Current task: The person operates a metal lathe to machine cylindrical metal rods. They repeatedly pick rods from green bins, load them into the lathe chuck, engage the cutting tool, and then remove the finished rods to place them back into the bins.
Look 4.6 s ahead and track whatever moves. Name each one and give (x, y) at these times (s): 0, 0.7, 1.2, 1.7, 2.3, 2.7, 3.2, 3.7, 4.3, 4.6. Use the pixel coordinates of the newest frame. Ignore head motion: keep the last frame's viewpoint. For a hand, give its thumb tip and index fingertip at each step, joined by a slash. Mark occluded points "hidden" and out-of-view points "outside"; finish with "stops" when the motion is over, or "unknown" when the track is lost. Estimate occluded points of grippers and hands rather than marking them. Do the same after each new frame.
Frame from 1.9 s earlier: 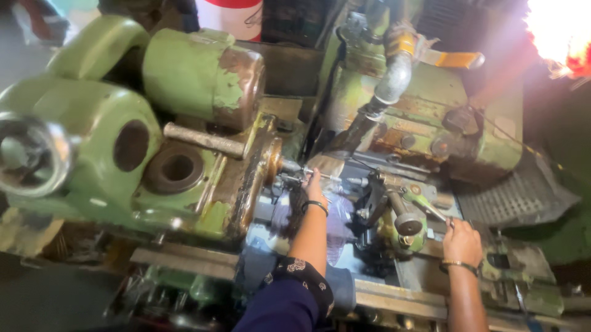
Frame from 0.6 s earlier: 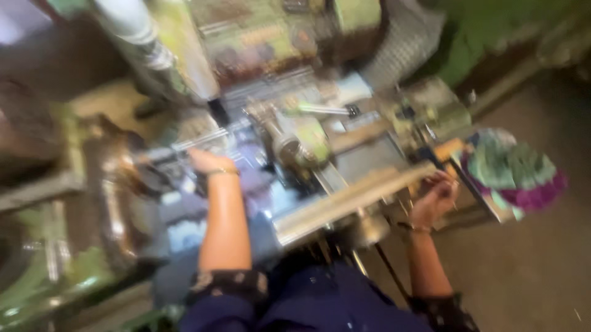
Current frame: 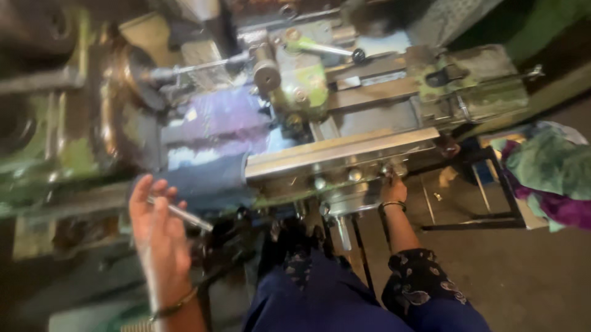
steel rod: (181, 214) (227, 274) (204, 278) (185, 281) (177, 315) outside outside outside outside outside
small metal snap gauge: hidden hidden hidden hidden (210, 290) (189, 303) outside outside outside outside
ring-shaped drive clamp: (152, 200) hidden hidden hidden (145, 323) outside outside outside hidden hidden
left hand: (162, 197)/(146, 177) (213, 255)/(200, 241) (138, 263)/(140, 257) (146, 276)/(156, 269) (139, 324)/(127, 301) outside/(123, 325) outside outside outside outside
right hand: (382, 169)/(386, 163) (281, 192)/(272, 186) (268, 190)/(268, 186) (259, 191)/(259, 186) (211, 300)/(205, 283) (188, 311)/(185, 293) outside/(142, 320) outside outside outside

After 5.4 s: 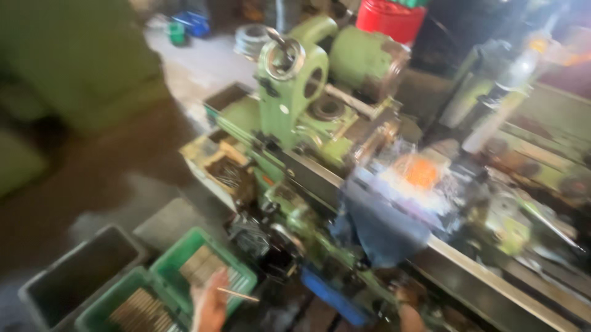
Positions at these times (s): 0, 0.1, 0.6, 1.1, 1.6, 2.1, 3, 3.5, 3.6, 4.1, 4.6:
steel rod: (236, 294) (260, 300) (305, 282) (300, 278) (299, 277) (289, 287) (297, 267) (239, 265) (227, 263) (213, 250) hidden
small wrench: hidden hidden (317, 278) (317, 274) (316, 276) (316, 276) (315, 275) (333, 271) (325, 282) (346, 318) (320, 278)
ring-shaped drive clamp: hidden hidden (303, 282) (300, 278) (299, 277) (289, 287) (297, 267) (328, 266) (319, 277) (342, 314) (316, 276)
left hand: (217, 275)/(208, 272) (232, 278)/(234, 275) (320, 282)/(311, 277) (317, 278)/(308, 275) (315, 276)/(305, 275) (312, 287)/(297, 286) (310, 266)/(307, 266) (246, 265)/(244, 261) (227, 264)/(229, 256) (219, 251)/(223, 247) (181, 266)/(173, 259)
right hand: (393, 283)/(389, 280) (380, 271)/(375, 270) (328, 270)/(317, 273) (330, 273)/(317, 281) (329, 271)/(318, 282) (315, 286)/(305, 294) (322, 275)/(316, 275) (345, 278)/(343, 279) (336, 288)/(335, 287) (351, 310)/(350, 309) (327, 278)/(326, 280)

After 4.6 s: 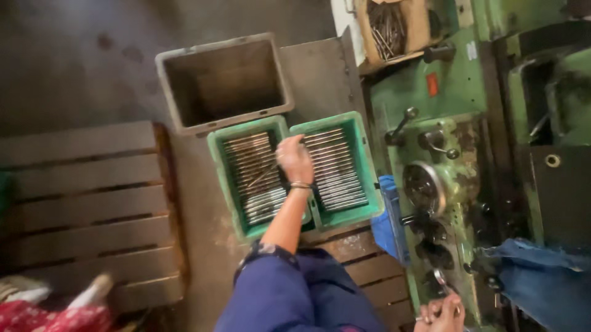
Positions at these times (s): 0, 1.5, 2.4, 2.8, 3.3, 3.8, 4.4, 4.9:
small wrench: (443, 282) outside outside outside outside outside hidden hidden
ring-shaped drive clamp: (439, 276) outside outside outside outside outside outside hidden
left hand: (302, 150)/(301, 138) outside outside outside outside outside (583, 329)/(570, 306) outside
right hand: (457, 296)/(447, 288) outside outside outside outside outside outside outside

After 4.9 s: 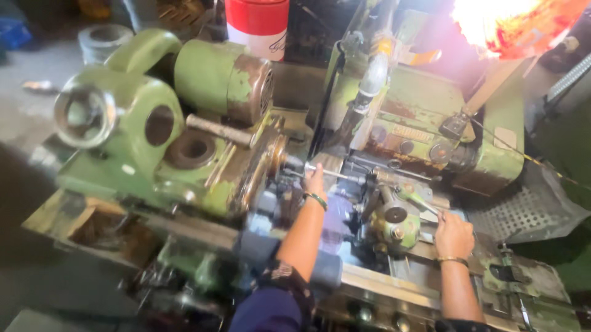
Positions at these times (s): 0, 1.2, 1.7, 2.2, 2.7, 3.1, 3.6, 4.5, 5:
steel rod: (334, 174) (326, 178) (320, 197) (322, 197) (324, 199) (354, 195) (284, 319) outside outside
steel rod: (311, 175) (314, 174) (321, 171) (326, 172) (330, 173) (330, 173) (330, 173) hidden hidden
ring-shaped drive clamp: (307, 167) hidden hidden hidden hidden hidden (252, 286) outside outside
left hand: (320, 160)/(320, 171) (320, 170)/(321, 173) (317, 172)/(319, 175) (316, 174)/(318, 176) (313, 170)/(320, 173) (337, 174)/(332, 163) (262, 288)/(237, 270) outside outside
right hand: (440, 214)/(443, 213) (433, 224)/(439, 227) (430, 226)/(434, 227) (434, 230)/(437, 220) (472, 258)/(471, 250) outside outside outside outside

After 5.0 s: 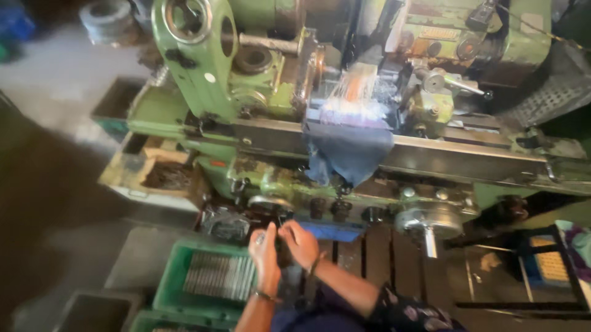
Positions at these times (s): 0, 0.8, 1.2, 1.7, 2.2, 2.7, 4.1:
steel rod: (260, 240) (210, 255) (194, 264) hidden hidden hidden hidden
steel rod: hidden hidden hidden hidden (171, 328) (220, 245) (369, 212)
small wrench: hidden (296, 222) (326, 243) (289, 241) (287, 250) (269, 245) (387, 217)
ring-shaped drive clamp: (260, 240) (290, 221) (321, 242) (284, 241) (282, 251) (263, 247) (370, 211)
left hand: (270, 225)/(269, 234) (209, 263)/(207, 259) (205, 267)/(193, 253) (183, 322)/(173, 317) (182, 323)/(183, 320) (211, 249)/(232, 246) (356, 194)/(376, 211)
right hand: (282, 236)/(285, 233) (307, 224)/(306, 226) (336, 241)/(336, 242) (298, 238)/(298, 239) (296, 248)/(295, 247) (280, 243)/(279, 242) (387, 219)/(385, 214)

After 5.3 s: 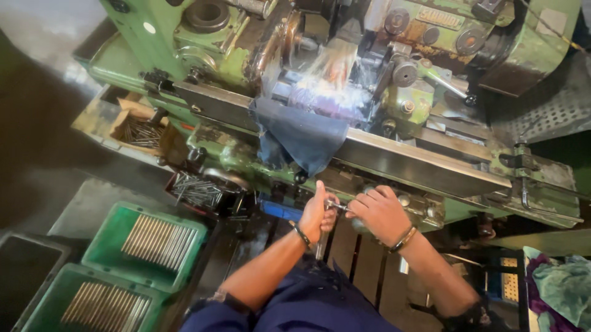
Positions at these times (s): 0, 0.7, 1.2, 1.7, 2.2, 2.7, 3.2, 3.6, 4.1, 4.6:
steel rod: (321, 238) (347, 228) (342, 226) (296, 225) (282, 180) (351, 50) (349, 79) (350, 75) (348, 70) (346, 64)
small wrench: (343, 208) (379, 191) (370, 191) (384, 208) hidden hidden hidden hidden hidden hidden
ring-shaped drive clamp: (329, 204) (345, 190) (340, 190) (272, 216) (264, 161) (328, 33) (330, 74) (331, 69) (330, 67) (324, 61)
tailstock lever with black knob: (447, 84) (447, 84) (447, 84) (447, 84) (447, 84) (437, 91) stops
left hand: (318, 181)/(334, 203) (365, 188)/(358, 193) (358, 190)/(351, 191) (285, 215)/(289, 213) (281, 173)/(276, 162) (343, 43)/(347, 47) (344, 68)/(347, 78) (343, 66)/(345, 73) (345, 64)/(346, 71) (337, 59)/(338, 66)
right hand: (349, 214)/(355, 209) (372, 190)/(379, 180) (366, 192)/(372, 189) (379, 209)/(378, 206) (445, 164)/(438, 158) (460, 92)/(463, 93) (448, 99)/(454, 101) (449, 100)/(454, 104) (450, 99)/(455, 103) (449, 102)/(453, 111)

